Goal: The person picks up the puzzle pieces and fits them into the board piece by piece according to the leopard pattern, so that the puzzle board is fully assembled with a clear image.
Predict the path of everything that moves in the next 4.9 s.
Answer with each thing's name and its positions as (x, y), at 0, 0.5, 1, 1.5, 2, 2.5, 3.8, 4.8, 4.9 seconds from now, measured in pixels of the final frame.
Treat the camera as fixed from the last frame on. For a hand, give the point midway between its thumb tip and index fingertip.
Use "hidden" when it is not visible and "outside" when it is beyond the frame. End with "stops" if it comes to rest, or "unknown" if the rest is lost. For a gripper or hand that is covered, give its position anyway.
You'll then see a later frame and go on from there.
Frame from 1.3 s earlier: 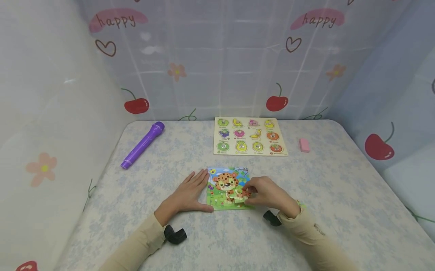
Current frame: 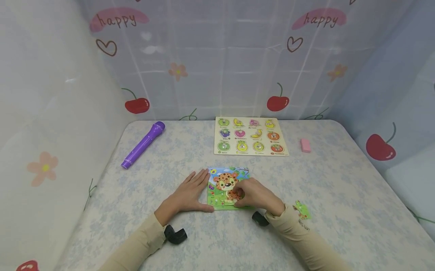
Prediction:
right hand: (235, 201) (236, 200) (237, 199) (238, 200) (251, 201) (267, 202) (299, 211) (303, 212) (303, 212)

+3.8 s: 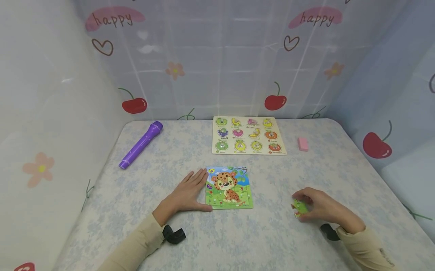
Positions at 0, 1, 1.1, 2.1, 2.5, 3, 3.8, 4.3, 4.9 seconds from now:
green corner puzzle piece: (300, 208) (300, 208) (300, 207) (289, 202) (276, 198) (259, 197) (244, 195) stops
right hand: (297, 210) (301, 211) (301, 210) (290, 205) (278, 200) (261, 198) (244, 198) stops

